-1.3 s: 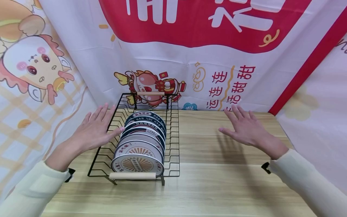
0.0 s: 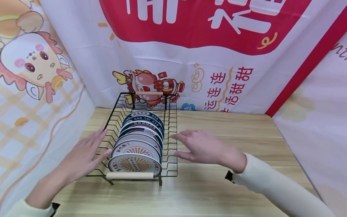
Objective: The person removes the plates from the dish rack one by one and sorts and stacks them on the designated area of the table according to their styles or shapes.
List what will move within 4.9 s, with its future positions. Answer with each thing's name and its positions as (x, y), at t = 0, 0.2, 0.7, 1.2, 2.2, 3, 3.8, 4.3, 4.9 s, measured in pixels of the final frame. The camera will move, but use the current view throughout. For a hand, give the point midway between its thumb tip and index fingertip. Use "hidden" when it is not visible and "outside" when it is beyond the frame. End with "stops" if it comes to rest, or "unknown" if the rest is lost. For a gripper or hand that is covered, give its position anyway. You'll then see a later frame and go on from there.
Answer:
white plate with orange sunburst: (134, 165) (134, 165) (134, 165) (132, 167) (151, 146) (189, 111) (208, 113) (203, 119) (200, 122)
left hand: (107, 138) (107, 142) (107, 145) (105, 145) (109, 147) (111, 151) stops
right hand: (170, 144) (160, 152) (148, 163) (147, 167) (164, 143) (203, 117) (215, 118) (210, 124) (206, 127)

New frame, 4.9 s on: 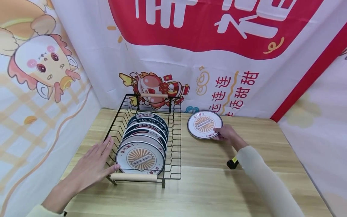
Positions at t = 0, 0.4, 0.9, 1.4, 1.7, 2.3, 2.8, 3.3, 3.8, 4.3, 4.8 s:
right hand: (210, 130) (209, 133) (209, 134) (212, 135) (213, 132) (193, 123) (161, 138) (146, 151) stops

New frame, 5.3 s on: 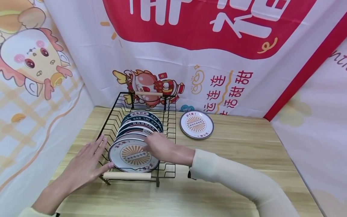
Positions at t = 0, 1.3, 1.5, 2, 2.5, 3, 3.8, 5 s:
white plate with orange sunburst: (134, 156) (173, 100) (185, 95) (202, 102) (208, 116) (208, 123) (203, 125) (199, 125)
right hand: (141, 149) (183, 102) (194, 98) (209, 104) (214, 119) (215, 126) (211, 130) (205, 131)

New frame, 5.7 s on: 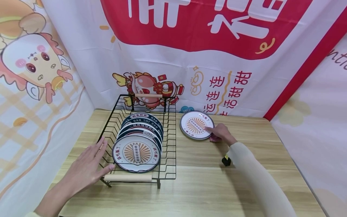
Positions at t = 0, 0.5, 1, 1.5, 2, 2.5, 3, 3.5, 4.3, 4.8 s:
white plate with orange sunburst: (137, 153) (137, 153) (137, 153) (137, 153) (137, 153) (137, 153) (136, 153) (137, 152) (137, 153) (138, 139)
right hand: (205, 132) (209, 130) (200, 122) (175, 120) (149, 135) (140, 146) (138, 145) (141, 147) (141, 147) (143, 133)

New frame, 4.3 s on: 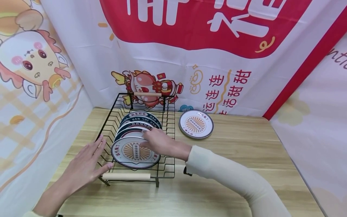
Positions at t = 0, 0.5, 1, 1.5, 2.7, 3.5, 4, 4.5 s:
white plate with orange sunburst: (136, 152) (136, 138) (151, 108) (183, 90) (210, 113) (210, 120) (206, 122) (201, 123)
right hand: (140, 146) (141, 132) (160, 105) (192, 90) (216, 112) (218, 121) (214, 125) (208, 127)

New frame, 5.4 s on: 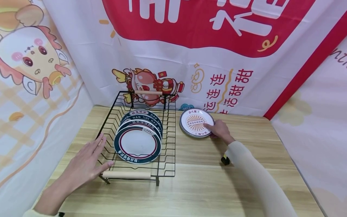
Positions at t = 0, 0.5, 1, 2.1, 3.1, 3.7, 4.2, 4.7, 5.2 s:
white plate with teal rim and red ring: (138, 143) (138, 143) (138, 143) (138, 143) (138, 143) (137, 144) (137, 144) (138, 139) (141, 127)
right hand: (205, 127) (207, 127) (206, 121) (157, 123) (142, 137) (143, 136) (144, 138) (147, 135) (153, 126)

